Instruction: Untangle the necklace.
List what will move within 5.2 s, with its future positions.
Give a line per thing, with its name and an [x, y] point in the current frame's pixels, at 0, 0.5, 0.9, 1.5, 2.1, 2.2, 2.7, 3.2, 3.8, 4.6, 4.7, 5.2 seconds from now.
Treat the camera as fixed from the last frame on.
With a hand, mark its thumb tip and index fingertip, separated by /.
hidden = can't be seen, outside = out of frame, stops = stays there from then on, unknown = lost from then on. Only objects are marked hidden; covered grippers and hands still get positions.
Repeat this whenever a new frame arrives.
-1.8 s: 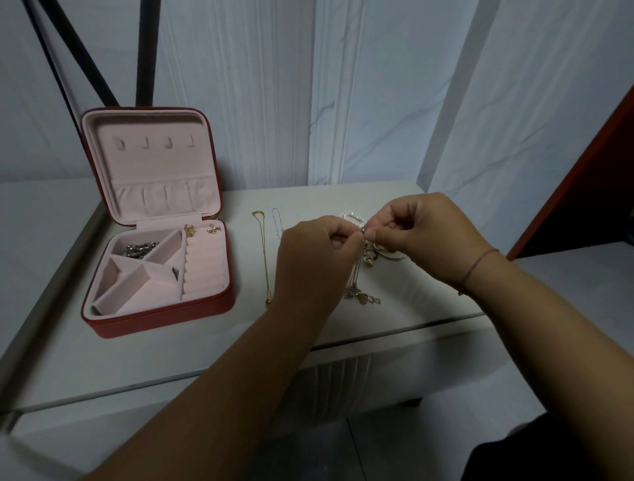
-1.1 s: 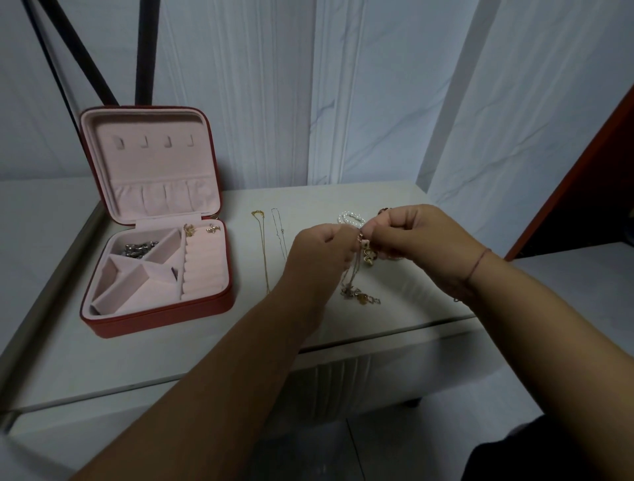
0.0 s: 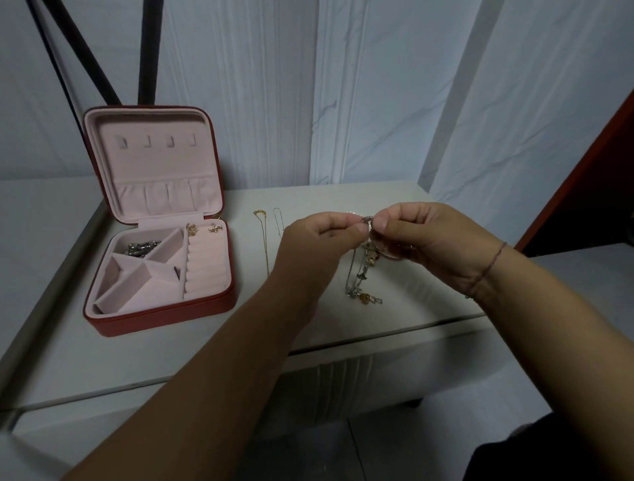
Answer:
left hand: [361, 229]/[365, 221] [361, 231]/[367, 229] [356, 229]/[367, 226] [355, 225]/[360, 223] [363, 230]/[371, 243] [363, 231]/[372, 244] [364, 223]/[367, 233] [366, 229]/[372, 229] [363, 225]/[374, 229] [361, 225]/[364, 234] [356, 221]/[360, 232] [359, 216]/[367, 219]
right hand: [374, 226]/[369, 229] [369, 235]/[369, 232] [374, 225]/[369, 227] [367, 229]/[368, 227] [370, 237]/[371, 235] [372, 236]/[371, 234] [381, 230]/[380, 229] [375, 227]/[376, 225] [383, 219]/[387, 217] [363, 233]/[367, 230] [363, 236]/[364, 235] [367, 220]/[363, 230]

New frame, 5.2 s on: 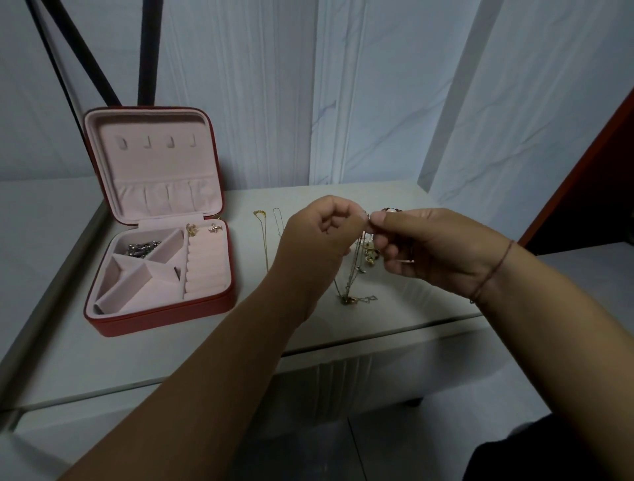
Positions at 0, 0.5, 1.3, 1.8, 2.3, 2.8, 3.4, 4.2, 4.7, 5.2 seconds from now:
tangled thin chain necklace with charms: [354, 266] [352, 264] [361, 262] [359, 266] [360, 265] [355, 262] [353, 272] [346, 259] [354, 264] [356, 279]
left hand: [358, 215]/[367, 219] [362, 215]/[368, 217] [356, 211]/[363, 206] [364, 225]/[367, 221] [361, 220]/[366, 231] [360, 217]/[368, 218] [361, 223]/[360, 224] [347, 212]/[356, 212] [360, 216]/[368, 217] [362, 229]/[362, 232]
right hand: [366, 220]/[362, 230] [367, 220]/[369, 225] [375, 214]/[385, 218] [376, 224]/[376, 227] [369, 229]/[376, 235] [363, 224]/[363, 225] [367, 230]/[373, 234] [363, 225]/[363, 232] [370, 223]/[374, 226] [370, 238]/[376, 243]

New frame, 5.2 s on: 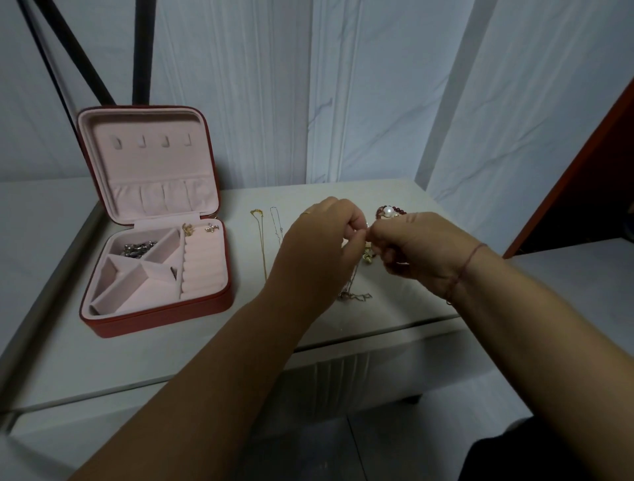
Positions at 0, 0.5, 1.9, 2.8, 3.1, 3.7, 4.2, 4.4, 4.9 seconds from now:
tangled thin chain necklace with charms: [353, 278] [352, 283] [350, 261] [343, 272] [336, 274] [334, 271] [343, 269] [343, 266] [366, 260]
left hand: [358, 227]/[358, 230] [356, 233]/[355, 237] [347, 229]/[374, 215] [336, 222]/[351, 246] [342, 222]/[352, 237] [343, 233]/[369, 215] [345, 222]/[370, 214] [346, 221]/[364, 215] [354, 252]/[349, 242]
right hand: [366, 237]/[373, 241] [368, 241]/[375, 250] [358, 230]/[366, 232] [348, 242]/[353, 250] [344, 254]/[344, 260] [343, 252]/[340, 256] [355, 230]/[349, 236] [363, 220]/[359, 226] [369, 224]/[369, 237]

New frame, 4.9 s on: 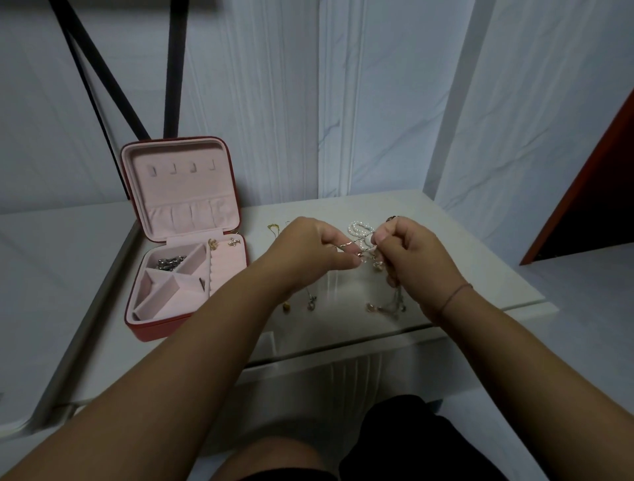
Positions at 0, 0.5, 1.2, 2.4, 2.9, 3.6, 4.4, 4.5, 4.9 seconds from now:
tangled thin chain necklace with charms: [374, 266] [357, 272] [352, 269] [351, 268] [356, 276] [349, 278] [349, 287] [350, 287] [355, 280]
left hand: [363, 259]/[358, 250] [356, 261]/[354, 245] [362, 251]/[364, 241] [363, 282]/[363, 276] [354, 256]/[362, 266] [350, 233]/[372, 227] [348, 242]/[354, 231] [351, 242]/[356, 230] [357, 235]/[346, 255]
right hand: [377, 233]/[376, 245] [381, 217]/[373, 232] [370, 203]/[366, 226] [338, 180]/[360, 200] [366, 200]/[388, 212] [365, 246]/[350, 263] [360, 263]/[353, 261] [361, 263]/[353, 266] [367, 256]/[360, 259]

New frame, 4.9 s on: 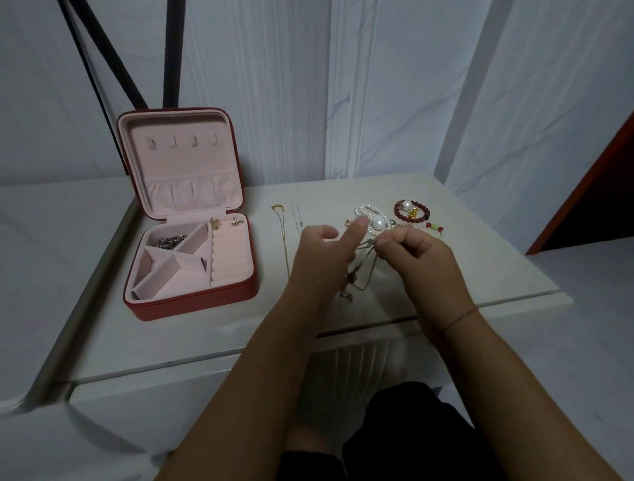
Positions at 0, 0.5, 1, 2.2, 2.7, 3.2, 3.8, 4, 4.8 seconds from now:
tangled thin chain necklace with charms: [364, 264] [374, 267] [366, 270] [376, 261] [369, 268] [371, 267] [386, 258] [391, 261] [378, 266]
left hand: [367, 216]/[354, 237] [371, 239]/[374, 230] [356, 222]/[370, 237] [371, 239]/[378, 237] [369, 233]/[374, 230] [363, 237]/[376, 250] [339, 227]/[347, 230] [364, 241]/[364, 235] [377, 240]/[378, 240]
right hand: [378, 239]/[370, 242] [381, 238]/[376, 243] [376, 243]/[375, 253] [379, 231]/[373, 232] [381, 230]/[378, 253] [383, 232]/[377, 255] [398, 233]/[396, 231] [400, 233]/[394, 230] [387, 232]/[384, 234]

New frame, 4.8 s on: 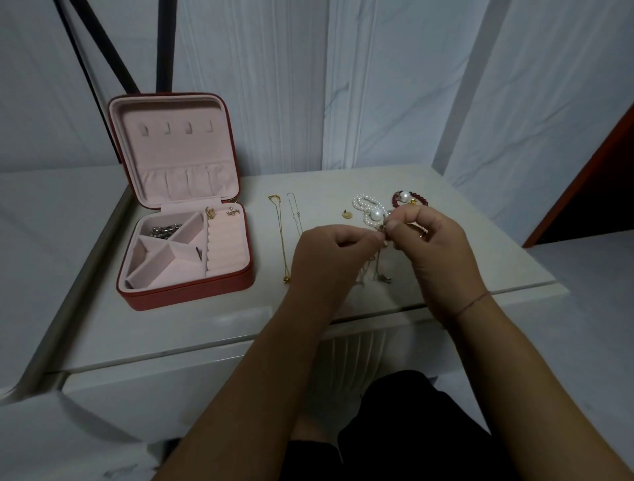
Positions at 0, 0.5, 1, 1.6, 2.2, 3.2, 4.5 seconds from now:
tangled thin chain necklace with charms: [376, 256] [369, 255] [377, 261] [376, 261] [369, 265] [378, 262] [365, 264]
left hand: [376, 230]/[376, 230] [363, 233]/[367, 229] [375, 235]/[380, 233] [375, 233]/[376, 239] [319, 214]/[341, 219] [378, 228]/[382, 234] [365, 229]/[372, 246]
right hand: [386, 222]/[383, 224] [383, 222]/[376, 228] [387, 225]/[376, 229] [394, 223]/[386, 227] [409, 224]/[403, 224] [387, 228]/[380, 233] [373, 238]/[360, 244]

